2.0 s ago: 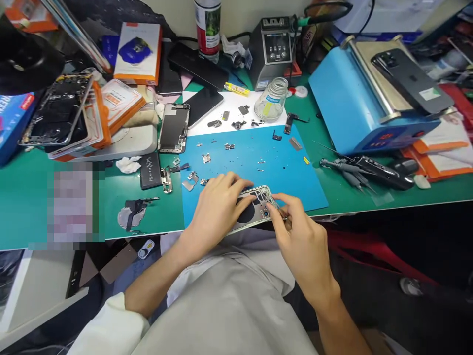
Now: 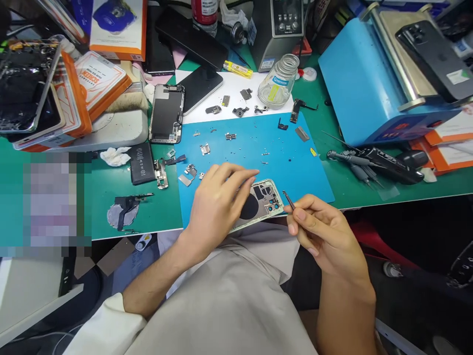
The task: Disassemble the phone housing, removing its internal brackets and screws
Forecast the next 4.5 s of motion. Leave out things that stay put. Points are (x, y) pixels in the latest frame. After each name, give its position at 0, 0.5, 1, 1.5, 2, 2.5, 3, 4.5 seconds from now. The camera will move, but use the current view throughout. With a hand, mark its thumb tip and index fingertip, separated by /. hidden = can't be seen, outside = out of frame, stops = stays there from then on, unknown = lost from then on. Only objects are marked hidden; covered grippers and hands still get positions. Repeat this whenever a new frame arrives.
metal tweezers: (291, 204) (272, 199) (285, 202) (297, 193) (297, 191) (299, 192) (303, 189) (273, 222)
left hand: (251, 180)/(257, 173) (100, 201)/(112, 187) (221, 224)/(211, 196) (244, 222)/(240, 192) (260, 189)/(260, 188) (259, 192)/(260, 186) (264, 187)/(267, 190) (272, 218)/(277, 211)
right hand: (295, 205)/(293, 215) (271, 199)/(275, 209) (283, 204)/(285, 205) (291, 192)/(289, 196) (293, 191)/(291, 195) (297, 192)/(294, 195) (302, 191)/(299, 194) (279, 232)/(273, 232)

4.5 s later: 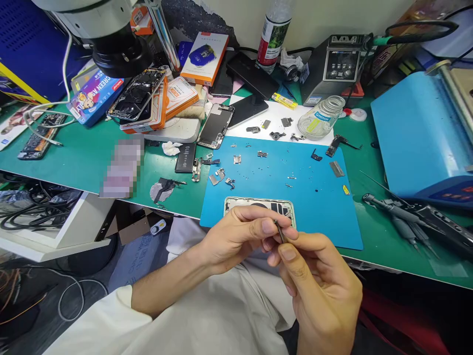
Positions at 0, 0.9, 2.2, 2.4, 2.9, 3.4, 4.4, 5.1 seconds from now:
metal tweezers: (282, 235) (279, 263) (242, 218) (245, 212) (259, 197) (235, 192) (241, 195) (232, 198)
wireless charging coil with black flex cable: (163, 188) (163, 188) (163, 188) (163, 188) (173, 188) (183, 186) (202, 192) (200, 192)
left hand: (280, 221)/(287, 222) (283, 259)/(287, 256) (218, 193)/(235, 197) (166, 175)/(170, 170) (181, 182)/(182, 182) (198, 187)/(198, 183) (213, 189)/(228, 173) (214, 187)/(227, 175)
right hand: (285, 245)/(279, 243) (280, 265)/(280, 264) (240, 223)/(238, 231) (242, 220)/(241, 227) (253, 201)/(254, 212) (233, 192)/(235, 204) (242, 199)/(237, 198) (238, 204)/(229, 198)

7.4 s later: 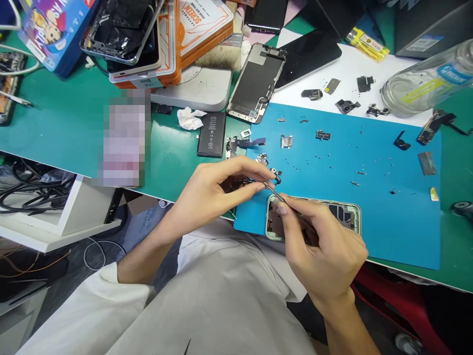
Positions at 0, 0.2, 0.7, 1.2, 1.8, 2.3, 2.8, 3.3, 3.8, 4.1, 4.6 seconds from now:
metal tweezers: (285, 203) (284, 202) (285, 202) (283, 204) (284, 205) (283, 205) (278, 202) (275, 200) (275, 200) (278, 202) (279, 203)
left hand: (271, 188)/(275, 179) (270, 187)/(274, 178) (269, 187)/(275, 178) (270, 190)/(277, 177) (269, 194)/(283, 169) (263, 195)/(290, 161) (262, 198)/(288, 158) (259, 193)/(295, 158) (259, 194)/(287, 157) (261, 197)/(286, 171) (260, 196)/(287, 169)
right hand: (283, 205)/(281, 200) (282, 204)/(280, 199) (282, 203)/(282, 201) (282, 204)/(280, 201) (283, 207)/(280, 206) (284, 206)/(280, 205) (286, 204)/(283, 203) (283, 203)/(280, 201) (284, 203)/(280, 202) (289, 201)/(284, 202) (290, 208)/(288, 207)

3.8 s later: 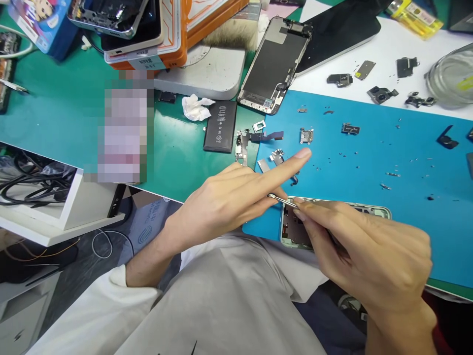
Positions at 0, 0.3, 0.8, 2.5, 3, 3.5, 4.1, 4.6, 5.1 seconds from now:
metal tweezers: (292, 204) (295, 206) (296, 207) (300, 214) (299, 216) (302, 215) (310, 217) (301, 216) (298, 218)
left hand: (275, 197)/(316, 156) (277, 201)/(310, 172) (275, 199)/(312, 170) (286, 208)/(279, 206) (283, 211)/(277, 207) (285, 209)/(279, 204) (287, 212)/(279, 204) (288, 219)/(279, 206) (290, 220)/(279, 207)
right hand: (302, 207)/(299, 207) (309, 206)/(303, 207) (309, 214)/(307, 213) (313, 216)/(313, 214) (317, 240)/(309, 224) (315, 223)/(311, 215) (324, 219)/(319, 220) (320, 216)/(313, 221) (319, 221)/(310, 222)

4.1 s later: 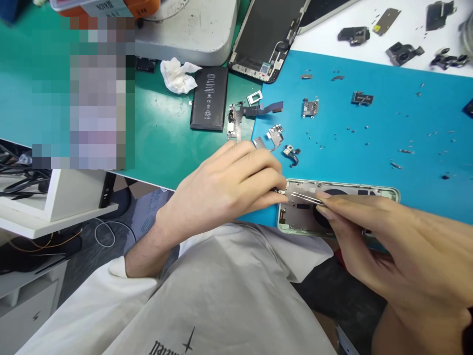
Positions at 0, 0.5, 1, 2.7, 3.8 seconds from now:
metal tweezers: (311, 200) (301, 200) (298, 201) (299, 201) (310, 201)
right hand: (327, 202)/(322, 202) (322, 199)/(315, 204) (321, 204)/(312, 205) (312, 206)/(309, 205) (327, 202)/(316, 205)

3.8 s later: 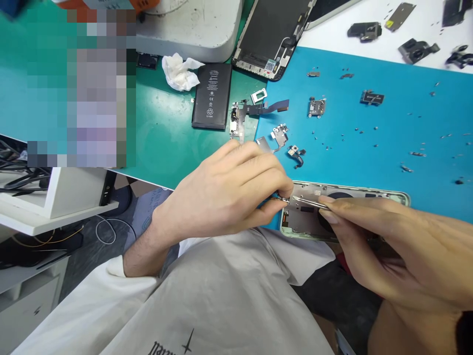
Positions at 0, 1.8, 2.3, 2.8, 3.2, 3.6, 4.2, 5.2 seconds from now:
metal tweezers: (315, 204) outside (454, 194) (415, 215) (386, 231) (384, 229) (380, 231) (378, 233)

